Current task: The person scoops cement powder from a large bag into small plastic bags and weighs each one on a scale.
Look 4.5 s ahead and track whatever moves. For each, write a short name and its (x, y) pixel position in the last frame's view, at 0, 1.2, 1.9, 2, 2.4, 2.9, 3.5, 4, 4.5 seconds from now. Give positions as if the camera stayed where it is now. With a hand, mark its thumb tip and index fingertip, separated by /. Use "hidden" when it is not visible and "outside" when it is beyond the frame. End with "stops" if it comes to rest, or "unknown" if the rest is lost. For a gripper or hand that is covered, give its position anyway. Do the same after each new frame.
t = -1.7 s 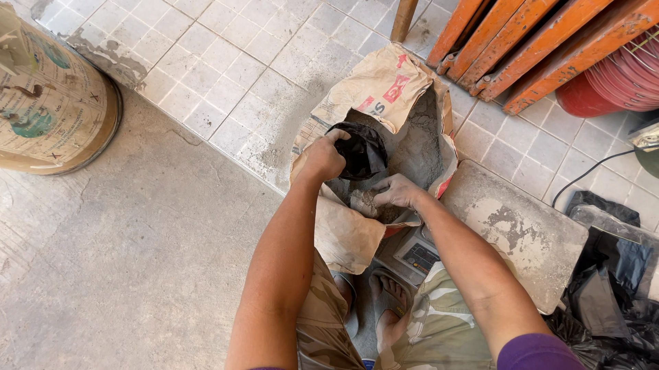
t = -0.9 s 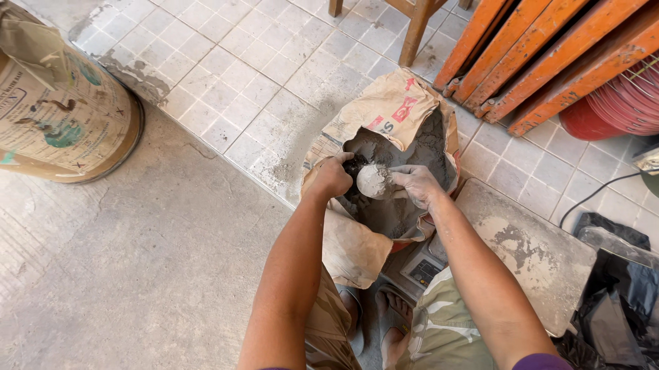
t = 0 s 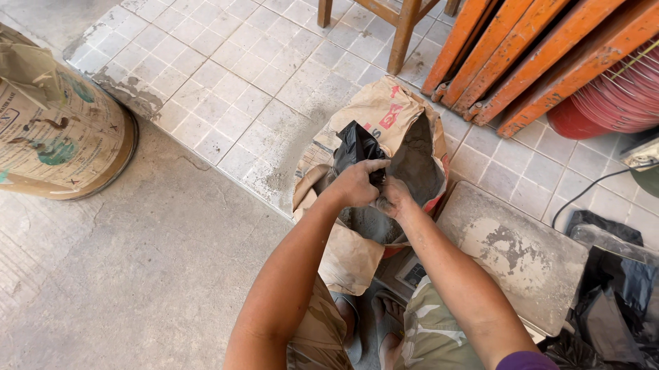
small black plastic bag: (356, 152) (359, 208) (366, 196) (368, 196) (366, 198) (364, 208) (363, 218) (366, 216) (367, 201)
small grey scoop cup: (379, 185) (374, 185) (393, 168) (391, 167) (371, 155) (352, 167) (350, 190) (366, 182) (385, 179)
left hand: (369, 191)/(388, 160) (346, 206)/(346, 189) (346, 205)/(342, 203) (346, 207)/(344, 208) (350, 213)/(349, 221) (348, 220)/(347, 223) (348, 219)/(342, 220) (346, 202)/(343, 207) (342, 163)/(349, 165)
right hand: (378, 174)/(373, 178) (367, 202)/(357, 190) (400, 158)/(406, 163) (395, 153)/(406, 154) (364, 147)/(386, 134) (347, 178)/(353, 159) (340, 191)/(357, 186) (381, 179)/(383, 180) (396, 180)/(402, 179)

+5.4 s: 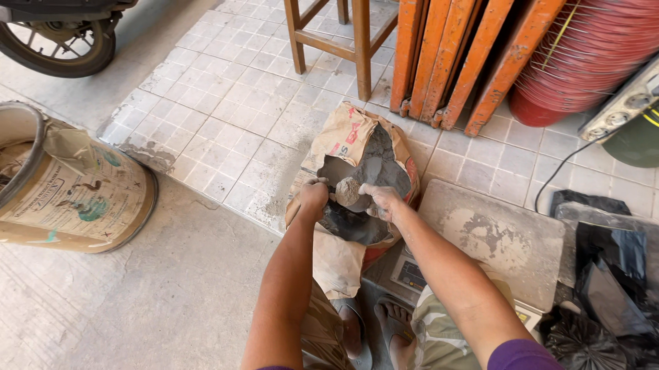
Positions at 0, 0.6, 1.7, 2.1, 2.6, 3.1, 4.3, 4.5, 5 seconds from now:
small black plastic bag: (343, 214) (326, 215) (342, 219) (345, 212) (345, 207) (342, 206) (349, 205) (346, 208) (342, 218)
small grey scoop cup: (351, 193) (334, 204) (355, 186) (381, 190) hidden hidden (374, 222) (369, 208) (346, 200)
left hand: (326, 187)/(330, 180) (306, 195)/(312, 189) (333, 221)/(326, 198) (327, 218)/(328, 212) (332, 218)/(336, 219) (324, 206)/(332, 210) (336, 200)/(336, 193) (341, 198)/(338, 191) (331, 188)/(331, 187)
right hand: (359, 190)/(364, 194) (337, 204)/(347, 205) (348, 195)/(367, 183) (367, 180)/(388, 181) (382, 160)/(383, 148) (380, 192)/(376, 181) (380, 210)/(380, 206) (374, 199)/(375, 197) (337, 192)/(346, 197)

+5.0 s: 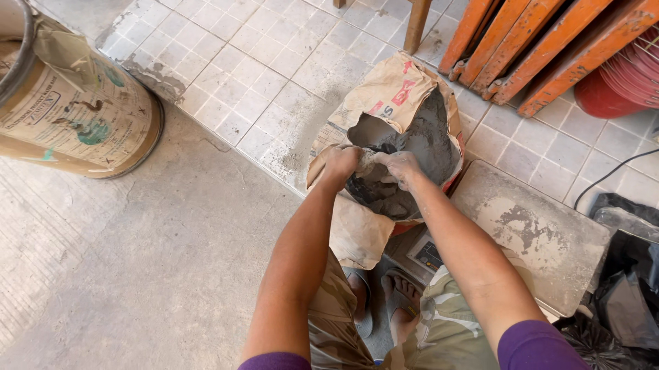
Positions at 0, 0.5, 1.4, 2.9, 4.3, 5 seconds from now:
small black plastic bag: (369, 185) (368, 178) (372, 182) (372, 171) stops
small grey scoop cup: (377, 166) (384, 160) (398, 149) (410, 208) (395, 211) (392, 178)
left hand: (362, 150)/(362, 148) (365, 158)/(365, 156) (355, 184)/(355, 170) (343, 143)/(349, 134) (354, 157)/(356, 151) (357, 157)/(359, 149)
right hand: (370, 157)/(377, 163) (366, 182)/(381, 163) (388, 158)/(415, 132) (390, 149)/(395, 152) (389, 218)/(397, 200) (395, 170)/(404, 171)

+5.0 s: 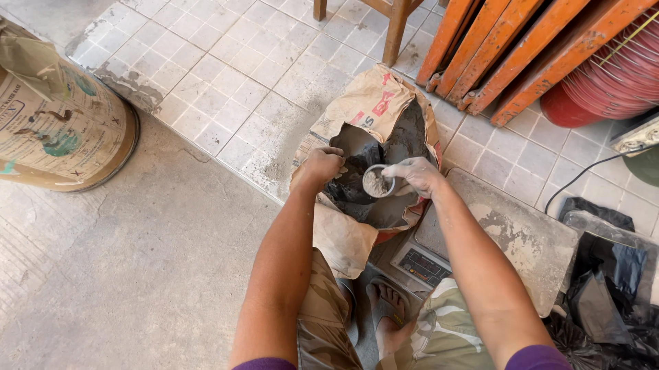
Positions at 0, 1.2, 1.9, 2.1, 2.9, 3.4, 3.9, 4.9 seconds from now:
small black plastic bag: (355, 175) (342, 183) (361, 179) (358, 183) (361, 190) (362, 187) (368, 184) (413, 170)
small grey scoop cup: (378, 181) (359, 159) (387, 206) hidden hidden hidden hidden hidden
left hand: (344, 160)/(345, 153) (328, 142)/(331, 152) (348, 159)/(345, 156) (343, 171)/(351, 172) (345, 173)/(350, 172) (346, 163)/(346, 157) (345, 174)/(341, 179) (402, 110)/(397, 103)
right hand: (381, 172)/(390, 174) (353, 177)/(367, 154) (381, 208)/(398, 186) (381, 185)/(384, 174) (382, 179)/(385, 168) (379, 162)/(383, 164) (380, 158)/(386, 157) (444, 152)/(449, 147)

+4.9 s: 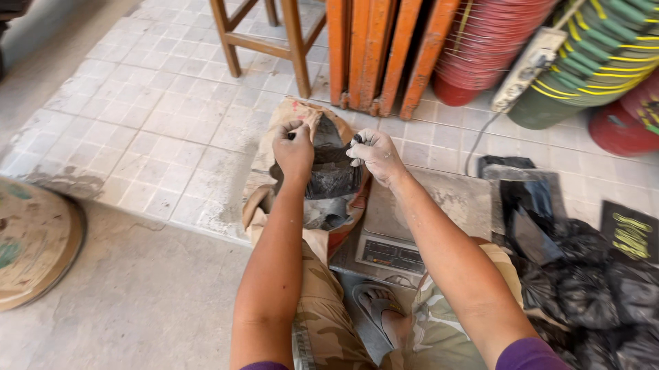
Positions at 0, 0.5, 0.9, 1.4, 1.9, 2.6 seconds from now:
small black plastic bag: (332, 173) (432, 180) (438, 192) (435, 198) (444, 197) (443, 196)
left hand: (305, 128)/(300, 124) (426, 134)/(419, 128) (424, 160)/(417, 153) (430, 182)/(420, 163) (443, 186)/(413, 174) (452, 195)/(426, 185)
right hand: (349, 150)/(351, 145) (461, 148)/(464, 152) (476, 178)/(480, 181) (464, 181)/(470, 181) (471, 181)/(494, 176) (467, 180)/(487, 175)

